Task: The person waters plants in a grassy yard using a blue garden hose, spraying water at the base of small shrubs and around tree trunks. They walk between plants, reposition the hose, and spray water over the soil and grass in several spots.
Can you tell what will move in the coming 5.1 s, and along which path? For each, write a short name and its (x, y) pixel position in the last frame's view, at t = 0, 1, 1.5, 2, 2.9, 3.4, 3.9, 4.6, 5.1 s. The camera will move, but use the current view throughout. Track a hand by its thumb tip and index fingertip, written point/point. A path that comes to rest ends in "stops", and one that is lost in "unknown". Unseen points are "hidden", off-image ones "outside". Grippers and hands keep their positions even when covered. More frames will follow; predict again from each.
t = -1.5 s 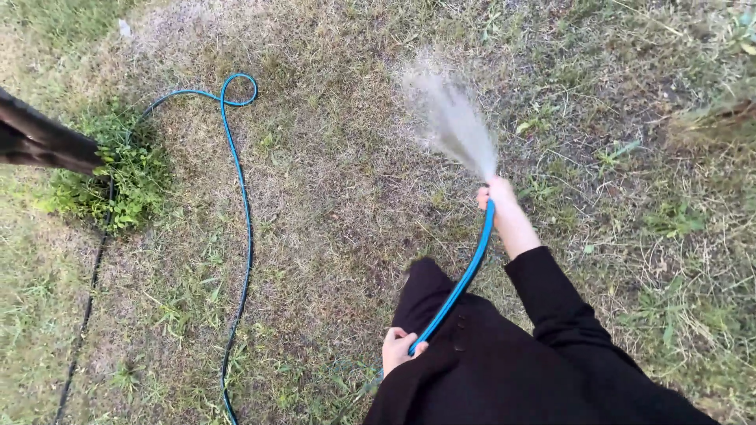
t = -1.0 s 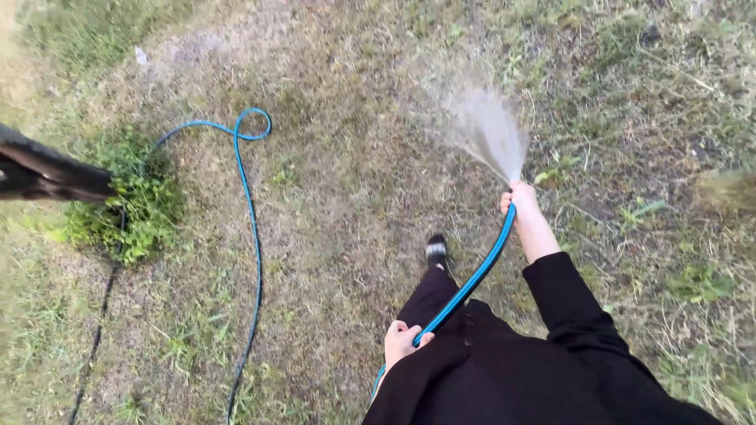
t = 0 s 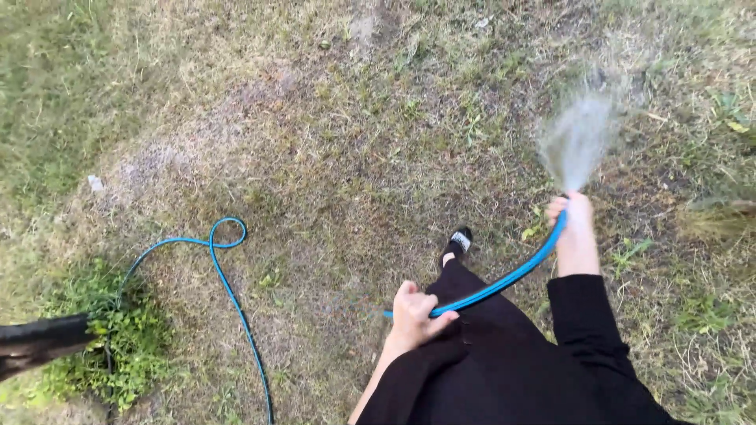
blue and black garden hose: (512, 277) (413, 147) (343, 105) outside outside outside outside outside outside
left hand: (457, 316)/(425, 314) (392, 186)/(377, 199) (331, 131)/(318, 146) outside/(282, 14) outside outside outside outside outside
right hand: (568, 185)/(563, 199) (409, 79)/(411, 83) (315, 64)/(319, 68) outside outside outside outside outside outside

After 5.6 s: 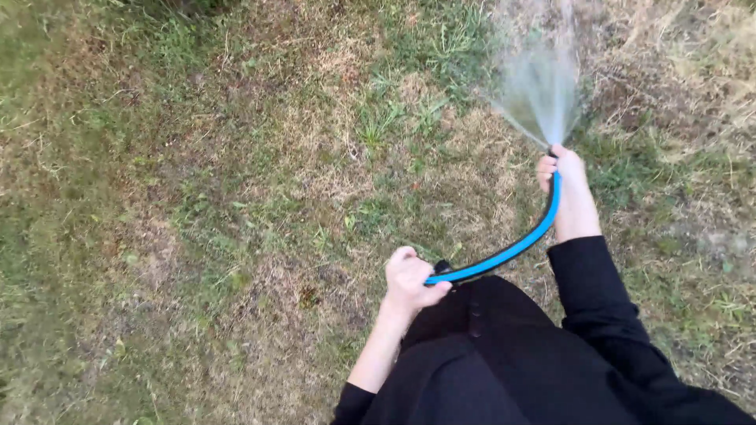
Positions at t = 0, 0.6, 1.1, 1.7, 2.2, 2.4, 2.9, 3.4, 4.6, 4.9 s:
blue and black garden hose: (513, 251) (523, 178) (617, 123) (685, 85) (668, 33) (675, 6) outside outside outside outside
left hand: (449, 280)/(424, 280) (473, 191)/(442, 196) (579, 125)/(554, 128) (641, 86)/(608, 93) (636, 47)/(605, 58) (638, 11)/(606, 24) outside outside outside outside
right hand: (554, 144)/(551, 153) (569, 87)/(569, 102) (662, 60)/(658, 68) (726, 24)/(720, 33) outside outside outside outside outside outside

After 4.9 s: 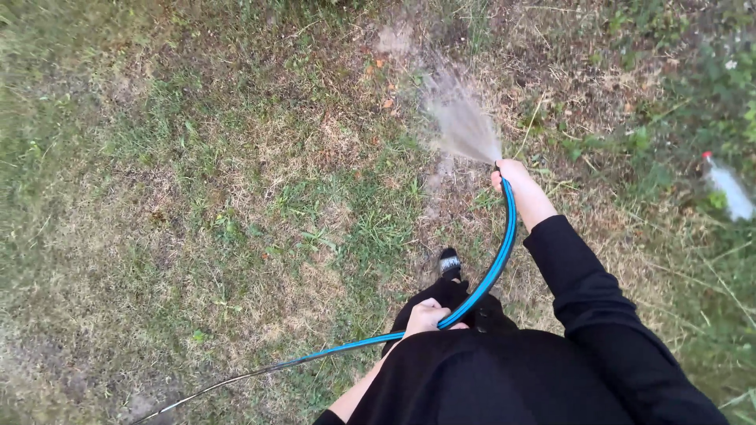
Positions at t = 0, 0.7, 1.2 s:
blue and black garden hose: (496, 267) (569, 233) (496, 259)
left hand: (466, 334)/(450, 325) (532, 277)/(511, 275) (477, 305)/(458, 309)
right hand: (496, 163)/(496, 168) (594, 152)/(589, 157) (505, 183)/(503, 187)

